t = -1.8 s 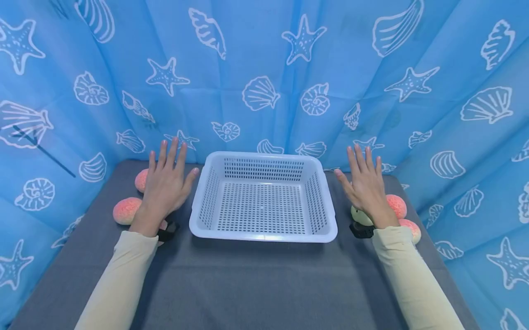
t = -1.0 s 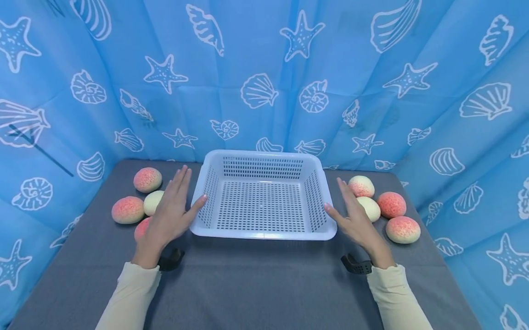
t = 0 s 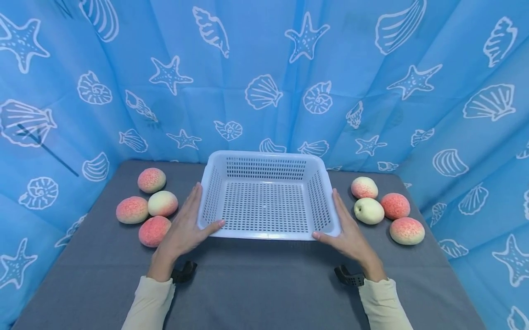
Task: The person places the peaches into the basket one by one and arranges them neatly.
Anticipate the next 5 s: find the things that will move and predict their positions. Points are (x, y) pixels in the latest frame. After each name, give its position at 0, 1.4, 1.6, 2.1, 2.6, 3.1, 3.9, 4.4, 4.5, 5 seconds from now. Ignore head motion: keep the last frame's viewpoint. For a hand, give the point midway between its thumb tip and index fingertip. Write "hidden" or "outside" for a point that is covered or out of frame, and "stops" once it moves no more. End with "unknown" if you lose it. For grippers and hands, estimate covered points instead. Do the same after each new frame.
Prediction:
pink and yellow peach: (407, 231) (407, 231) (407, 231) (407, 231) (408, 229) (416, 226) (333, 152) (261, 153) (254, 155) (235, 170)
right hand: (329, 211) (339, 207) (354, 203) (415, 206) (413, 223) (417, 217) (327, 148) (257, 152) (250, 156) (231, 173)

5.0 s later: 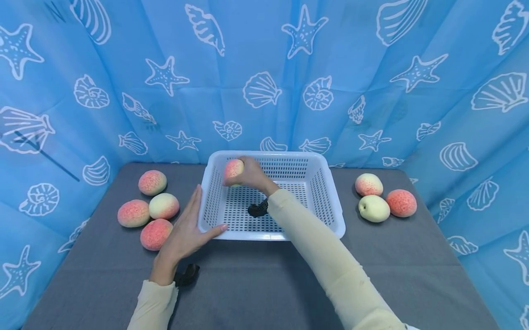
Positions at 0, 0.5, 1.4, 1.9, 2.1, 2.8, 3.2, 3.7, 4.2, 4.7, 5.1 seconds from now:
pink and yellow peach: (235, 171) (230, 184) (238, 186) (231, 184) stops
right hand: (232, 173) (231, 187) (240, 186) (233, 184) (235, 178) (265, 156) (306, 167) (341, 179) (393, 183) (384, 198) (382, 204)

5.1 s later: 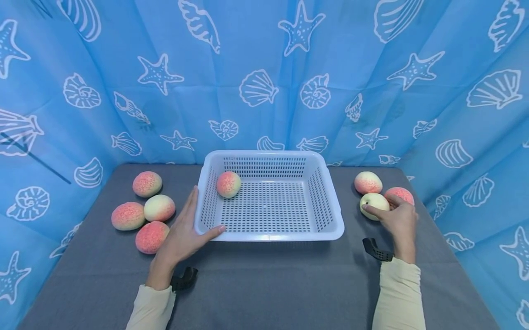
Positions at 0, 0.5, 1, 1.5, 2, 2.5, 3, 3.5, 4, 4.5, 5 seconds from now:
pale yellow peach: (374, 206) (371, 206) (370, 206) (370, 206) (367, 206) (370, 196) (362, 183) (330, 166) (276, 155) (258, 176) (258, 181)
right hand: (380, 202) (379, 199) (380, 197) (379, 198) (368, 203) (374, 192) (366, 180) (331, 163) (275, 153) (257, 177) (256, 183)

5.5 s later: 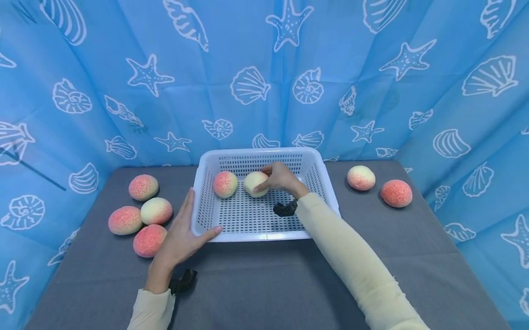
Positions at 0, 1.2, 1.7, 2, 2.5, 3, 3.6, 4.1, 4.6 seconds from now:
right hand: (261, 181) (257, 179) (255, 180) (260, 173) (276, 152) (329, 161) (374, 168) (416, 179) (398, 188)

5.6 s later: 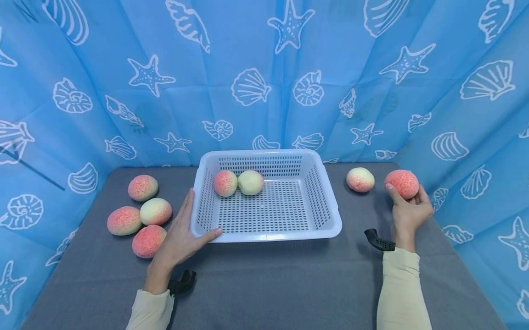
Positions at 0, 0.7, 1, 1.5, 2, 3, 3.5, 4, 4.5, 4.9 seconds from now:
reddish pink peach: (402, 184) (358, 165) (331, 166) (302, 148) (279, 164) (277, 181) stops
right hand: (405, 181) (363, 163) (336, 165) (308, 148) (281, 164) (281, 182) (283, 187) (280, 183) (287, 168) (300, 170)

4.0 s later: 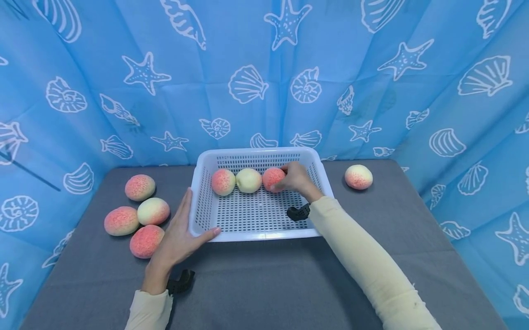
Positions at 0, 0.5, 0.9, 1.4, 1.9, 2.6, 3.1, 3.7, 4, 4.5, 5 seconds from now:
cream peach with pink blush: (359, 177) (359, 177) (359, 177) (359, 177) (359, 177) (359, 176) (359, 176) (366, 169) (364, 160) (320, 162) (255, 188)
right hand: (278, 181) (285, 166) (298, 167) (325, 173) (376, 163) (373, 175) (365, 176) (371, 168) (371, 160) (329, 163) (265, 188)

